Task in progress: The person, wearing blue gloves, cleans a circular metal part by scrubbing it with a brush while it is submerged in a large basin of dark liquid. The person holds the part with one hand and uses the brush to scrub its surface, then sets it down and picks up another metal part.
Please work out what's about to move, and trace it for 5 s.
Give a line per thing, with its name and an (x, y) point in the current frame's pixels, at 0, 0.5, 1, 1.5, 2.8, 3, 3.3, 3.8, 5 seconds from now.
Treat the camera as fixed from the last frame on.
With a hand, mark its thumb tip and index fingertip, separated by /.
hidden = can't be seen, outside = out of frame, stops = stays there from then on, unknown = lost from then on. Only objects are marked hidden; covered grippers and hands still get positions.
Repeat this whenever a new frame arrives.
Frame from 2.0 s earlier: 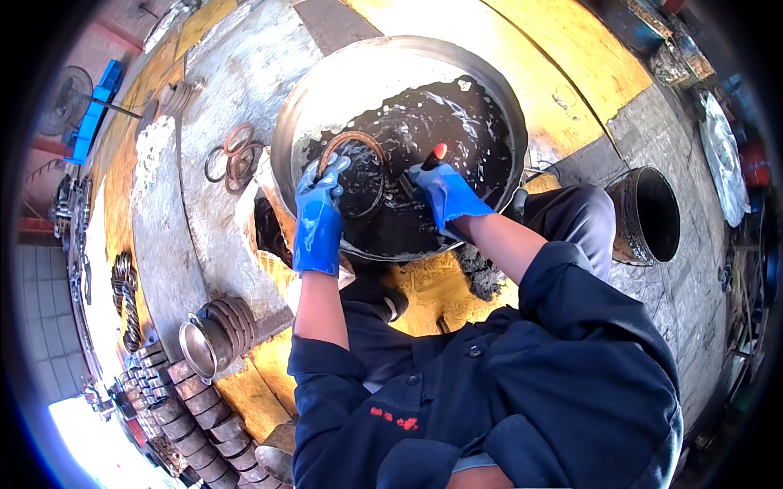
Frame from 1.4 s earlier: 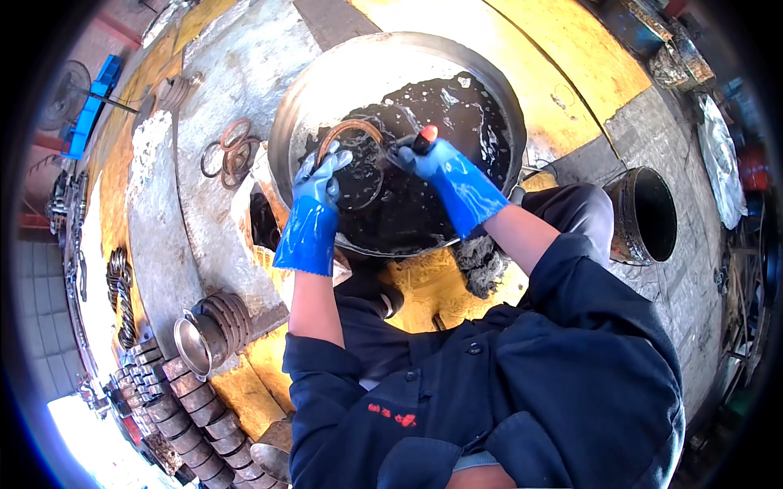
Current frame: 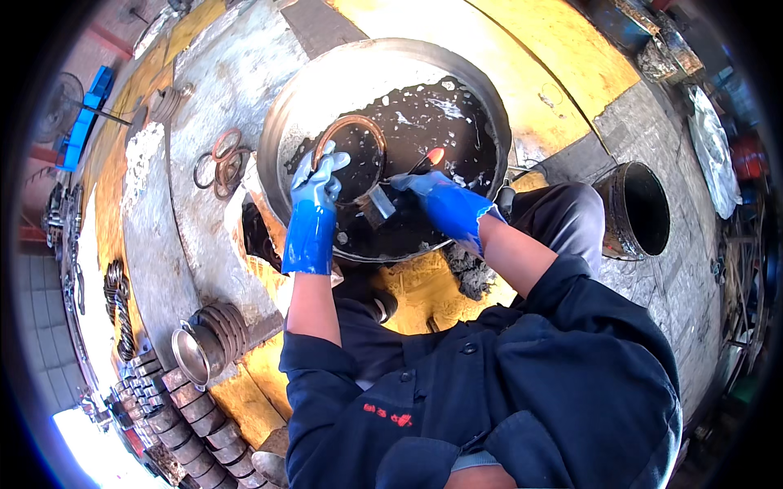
brush with red-tipped handle: (399, 185) (423, 159) (408, 172) (375, 166) (405, 143) (415, 172) (402, 159) (386, 190) (392, 190)
copper-colored metal ring: (349, 160) (361, 147) (378, 175) (363, 185) (351, 170) (357, 162) (360, 165) (364, 167) (354, 161)
left hand: (330, 159)/(330, 146) (333, 164)/(325, 146) (375, 180)/(376, 163) (345, 168)/(346, 163) (336, 160)/(337, 152) (341, 153)/(341, 144) (349, 157)/(348, 147) (354, 168)/(356, 159) (335, 157)/(339, 151)
right hand: (413, 191)/(394, 185) (403, 164)/(404, 168) (404, 172)/(398, 164) (371, 171)/(358, 162) (399, 148)/(392, 142) (407, 167)/(406, 167) (390, 164)/(389, 157) (379, 188)/(376, 192) (390, 182)/(383, 182)

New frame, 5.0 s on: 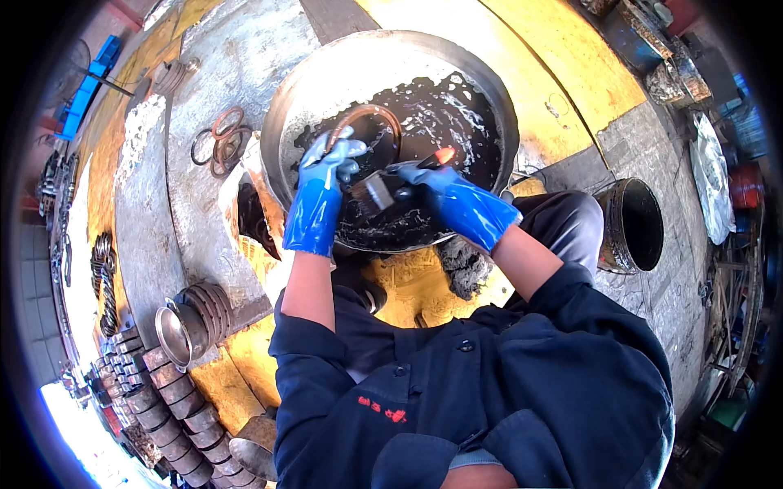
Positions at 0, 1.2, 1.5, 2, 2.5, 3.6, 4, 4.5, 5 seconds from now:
brush with red-tipped handle: (399, 178) (424, 145) (410, 133) (426, 159) (399, 180) (409, 177) (435, 168) (416, 170) (447, 133)
copper-colored metal ring: (363, 145) (373, 171) (372, 164) (361, 145) (368, 145) (379, 149) (360, 151) (358, 152) (375, 156)
left hand: (346, 139)/(349, 134) (363, 156)/(364, 147) (357, 148)/(358, 140) (348, 136)/(347, 126) (358, 137)/(357, 129) (366, 142)/(370, 143) (344, 135)/(348, 135) (335, 136)/(345, 134) (351, 129)/(366, 135)
right hand: (398, 170)/(390, 170) (421, 148)/(413, 139) (403, 140)/(396, 129) (419, 153)/(420, 156) (394, 174)/(388, 173) (395, 178)/(391, 178) (422, 166)/(423, 163) (407, 174)/(399, 162) (440, 131)/(434, 127)

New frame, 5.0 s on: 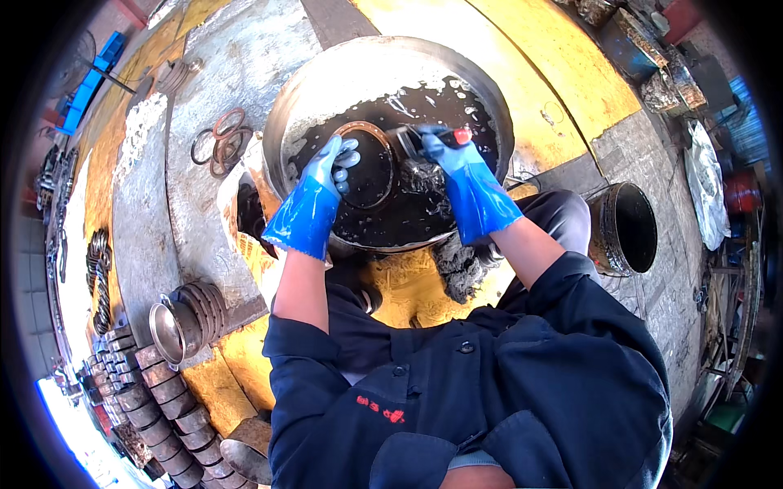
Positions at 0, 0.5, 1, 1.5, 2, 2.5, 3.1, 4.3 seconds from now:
brush with red-tipped handle: (431, 139) (406, 177) (439, 192) (446, 195) (438, 195) (437, 202) (436, 215) (420, 186)
copper-colored metal ring: (362, 165) (346, 152) (344, 135) (361, 132) (351, 142) (287, 119) (218, 98) (218, 98)
left hand: (338, 138)/(353, 144) (314, 134)/(343, 135) (355, 146)/(366, 154) (380, 180)/(382, 174) (367, 186)/(368, 180) (341, 148)/(327, 135) (346, 169)/(334, 143) (308, 155)/(315, 155)
right hand: (424, 138)/(418, 134) (397, 175)/(394, 170) (432, 197)/(429, 184) (438, 198)/(434, 187) (434, 196)/(433, 190) (435, 201)/(437, 196) (436, 219)/(432, 200) (417, 194)/(418, 192)

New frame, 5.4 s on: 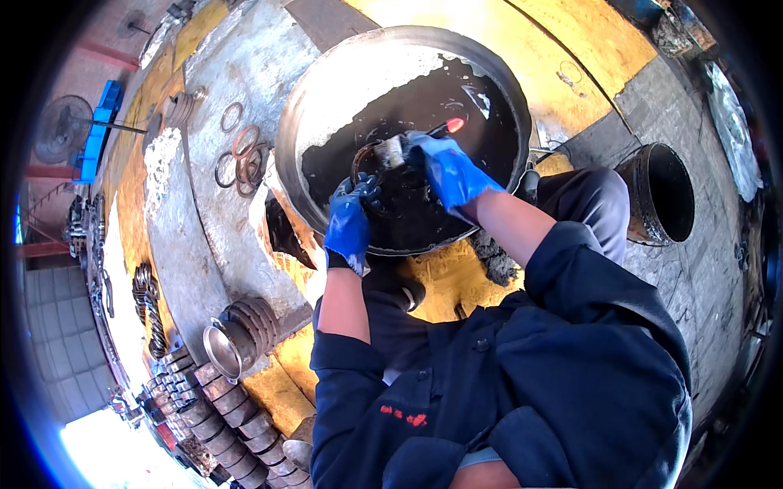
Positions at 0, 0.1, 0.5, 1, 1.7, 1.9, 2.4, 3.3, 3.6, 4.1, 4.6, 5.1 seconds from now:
brush with red-tipped handle: (415, 142) (404, 145) (396, 180) (413, 178) (411, 197) (417, 171) (389, 159) (429, 147) (452, 164) (427, 141) (438, 161) (405, 138)
copper-colored metal ring: (382, 175) (386, 173) (384, 188) (388, 186) (382, 179) (372, 178) (374, 181) (372, 163) (370, 164) (367, 162) (378, 172) (380, 166)
left hand: (368, 185)/(372, 177) (366, 193)/(368, 178) (358, 193)/(362, 176) (360, 169)/(378, 168) (352, 164)/(365, 161) (331, 162)/(345, 161) (323, 162)/(349, 161) (324, 161)/(350, 151) (322, 158)/(345, 147) (324, 159)/(350, 148) (328, 161)/(357, 157) (333, 160)/(365, 152)
right hand: (417, 144)/(406, 144) (410, 148)/(395, 144) (382, 189)/(385, 191) (415, 193)/(414, 184) (412, 213)/(408, 203) (417, 178)/(411, 168) (383, 167)/(371, 154) (418, 146)/(415, 151) (436, 167)/(438, 167) (416, 145)/(411, 141) (425, 158)/(423, 155) (406, 132)/(391, 133)

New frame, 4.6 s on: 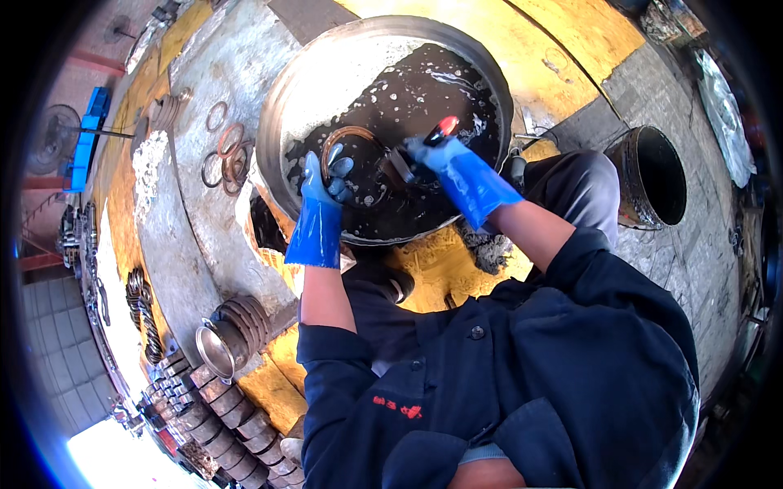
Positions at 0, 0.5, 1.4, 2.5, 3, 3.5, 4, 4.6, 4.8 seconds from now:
brush with red-tipped handle: (416, 150) (379, 128) (383, 196) (384, 181) (375, 176) (370, 192) (367, 169) (404, 146) (399, 170)
copper-colored metal ring: (355, 165) (357, 160) (356, 177) (342, 166) (360, 188) (356, 188) (358, 185) (345, 158) (336, 166)
left hand: (304, 157)/(334, 151) (310, 156)/(343, 146) (322, 163)/(342, 161) (307, 153)/(326, 150) (312, 161)/(340, 161) (303, 163)/(344, 162) (316, 156)/(349, 161) (299, 155)/(327, 146) (291, 162)/(317, 151)
right hand: (402, 148)/(400, 146) (379, 123)/(365, 125) (390, 209)/(389, 198) (386, 191)/(377, 178) (371, 186)/(354, 178) (364, 194)/(346, 186) (361, 171)/(346, 160) (398, 147)/(398, 150) (395, 165)/(396, 167)

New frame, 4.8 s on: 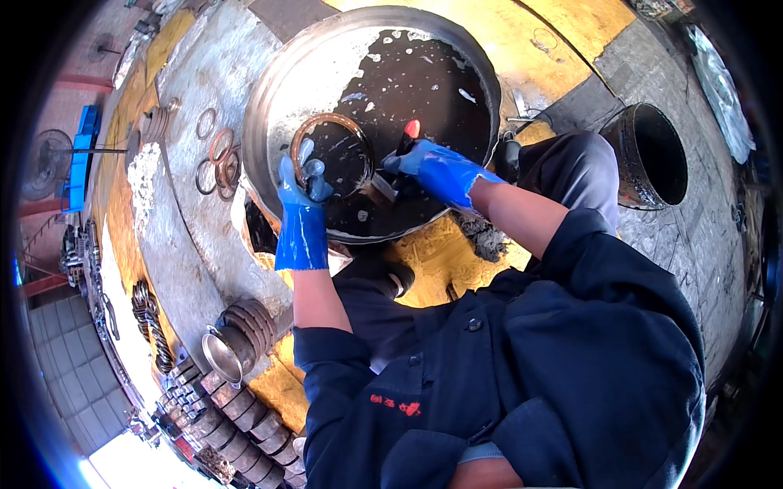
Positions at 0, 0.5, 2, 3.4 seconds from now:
brush with red-tipped handle: (396, 159) (378, 111) (391, 152) (411, 131)
copper-colored metal ring: (332, 158) (350, 150) (356, 151) (373, 149)
left hand: (285, 156)/(311, 144) (302, 148)/(331, 139) (317, 143)/(342, 136) (357, 137)/(370, 139)
right hand: (393, 153)/(394, 156) (378, 121)/(365, 111) (389, 163)/(385, 154) (412, 141)/(408, 124)

